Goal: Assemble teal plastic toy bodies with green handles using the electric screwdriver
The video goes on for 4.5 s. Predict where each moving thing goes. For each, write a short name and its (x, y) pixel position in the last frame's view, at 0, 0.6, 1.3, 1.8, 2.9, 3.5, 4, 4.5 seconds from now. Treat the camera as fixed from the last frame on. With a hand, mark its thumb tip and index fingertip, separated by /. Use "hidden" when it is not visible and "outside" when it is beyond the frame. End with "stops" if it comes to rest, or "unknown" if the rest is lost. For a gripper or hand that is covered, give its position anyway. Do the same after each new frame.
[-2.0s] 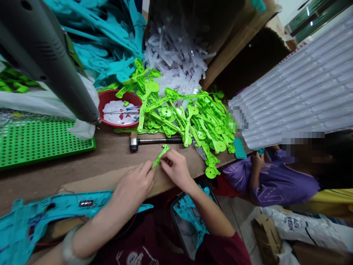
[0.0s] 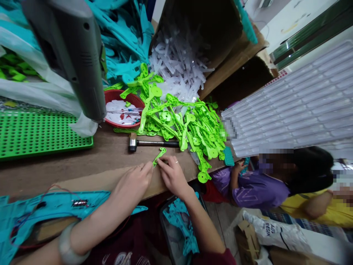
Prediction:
green plastic handle half (inner side with wire channel): (156, 161) (140, 179) (140, 179) (145, 175) (137, 184) (135, 184) (135, 185) (139, 179)
left hand: (143, 175)/(151, 171) (112, 226)/(128, 207) (128, 218)/(118, 203) (121, 200)/(128, 198) (105, 209)/(102, 213) (108, 208)/(122, 204) (108, 207)/(123, 202) (106, 205)/(126, 199)
right hand: (163, 168)/(155, 159) (162, 170)/(152, 160) (160, 170)/(153, 161) (145, 186)/(139, 184) (132, 188)/(138, 191) (132, 185)/(138, 191) (133, 185)/(139, 191) (139, 192)/(133, 187)

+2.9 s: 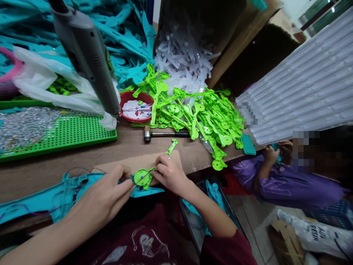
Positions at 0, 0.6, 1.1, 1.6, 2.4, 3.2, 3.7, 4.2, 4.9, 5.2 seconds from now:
green plastic handle half (inner side with wire channel): (154, 169) (153, 169) (153, 170) (156, 165) (150, 170) (154, 164) (155, 162) (152, 159) (153, 161) (156, 159)
left hand: (130, 185)/(129, 189) (133, 186)/(143, 185) (133, 186)/(144, 184) (131, 184)/(147, 181) (126, 182)/(142, 178) (125, 172)/(128, 178) (124, 171)/(129, 174) (119, 179)/(123, 183) (101, 187)/(123, 180) (111, 189)/(128, 182)
right hand: (150, 172)/(156, 175) (151, 170)/(156, 175) (152, 170)/(156, 174) (156, 175)/(151, 171) (153, 167)/(155, 169) (138, 187)/(133, 178) (130, 179)/(134, 172) (131, 180)/(132, 176) (134, 180)/(133, 177) (133, 183)/(132, 179)

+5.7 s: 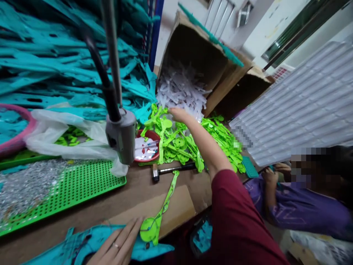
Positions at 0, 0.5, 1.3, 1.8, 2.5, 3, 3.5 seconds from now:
translucent white plastic blade insert: hidden hidden (166, 176) (167, 166) (203, 186) (167, 205) (165, 203)
left hand: (127, 244)/(143, 227) (111, 259)/(134, 235) (115, 256)/(132, 243) (117, 253)/(128, 247) (121, 249)/(133, 241) (116, 253)/(132, 242) (114, 255)/(131, 245)
right hand: (173, 107)/(174, 110) (192, 109)/(190, 113) (166, 209)/(162, 198) (176, 181)/(172, 170) (203, 184)/(201, 177) (167, 207)/(166, 206) (162, 202)/(163, 203)

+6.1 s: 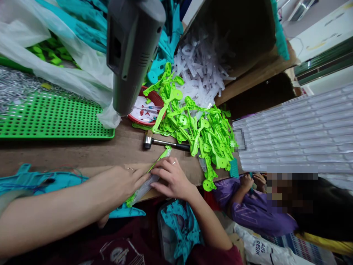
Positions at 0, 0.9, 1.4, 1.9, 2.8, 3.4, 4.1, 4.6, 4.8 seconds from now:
green plastic handle half (inner side with wire channel): (149, 171) (152, 171) (157, 180) (165, 181) (153, 174) (149, 172) (149, 170) (146, 173) (145, 175)
translucent white plastic blade insert: (149, 183) (149, 184) (158, 188) (170, 187) (164, 176) (161, 170) (159, 167) (158, 171) (157, 173)
green plastic handle cover half: hidden hidden (182, 109) (182, 219) (152, 185) (145, 177) stops
right hand: (150, 186)/(151, 174) (156, 180)/(154, 170) (183, 119)/(180, 114) (218, 172)/(207, 167) (130, 216)/(143, 183) (117, 216)/(133, 180) (117, 211)/(134, 179) (118, 214)/(132, 176) (133, 208)/(133, 184)

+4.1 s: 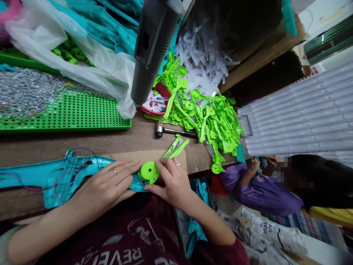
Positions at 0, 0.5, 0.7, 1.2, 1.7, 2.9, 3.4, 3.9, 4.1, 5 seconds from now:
green plastic handle half (inner side with wire channel): (165, 154) (163, 157) (163, 158) (163, 160) (162, 161) (167, 165) (162, 160) stops
translucent white plastic blade insert: (174, 151) (174, 154) (173, 156) (169, 159) (166, 159) (170, 172) (164, 164) (164, 164) (164, 164) hidden
gray electric screwdriver: (154, 48) (154, 48) (154, 48) (154, 48) (154, 48) (154, 48) (154, 48) (155, 42) outside hidden
left hand: (135, 184)/(137, 179) (136, 185)/(137, 178) (134, 181)/(146, 169) (130, 180)/(149, 172) (131, 177)/(148, 169) (170, 167)/(174, 158) (144, 148)/(142, 148) (73, 126)/(87, 123) (72, 125)/(84, 99) (4, 134)/(2, 107)
right hand: (143, 187)/(153, 162) (144, 190)/(151, 160) (155, 185)/(153, 166) (161, 181)/(152, 175) (155, 179)/(147, 183) (185, 141)/(182, 143) (197, 134)/(198, 132) (136, 59)/(148, 59) (154, 33)/(171, 21) unknown

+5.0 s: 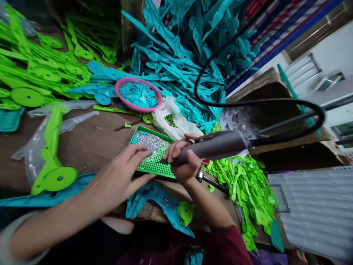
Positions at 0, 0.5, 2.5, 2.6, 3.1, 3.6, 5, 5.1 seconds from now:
gray electric screwdriver: (212, 146) (189, 141) (216, 157) (191, 145) (179, 139) (249, 213) (191, 138) (187, 136)
left hand: (153, 174)/(154, 159) (165, 230)/(171, 216) (175, 219)/(183, 209) (175, 220)/(183, 208) (175, 219)/(184, 207) (168, 227)/(181, 215) (173, 220)/(182, 208) (173, 219)/(182, 208)
right hand: (187, 149)/(185, 135) (169, 141)/(172, 135) (186, 158)/(179, 152) (170, 147)/(167, 139) (161, 143)/(163, 131) (225, 206)/(229, 197) (166, 141)/(166, 133) (165, 141)/(166, 132)

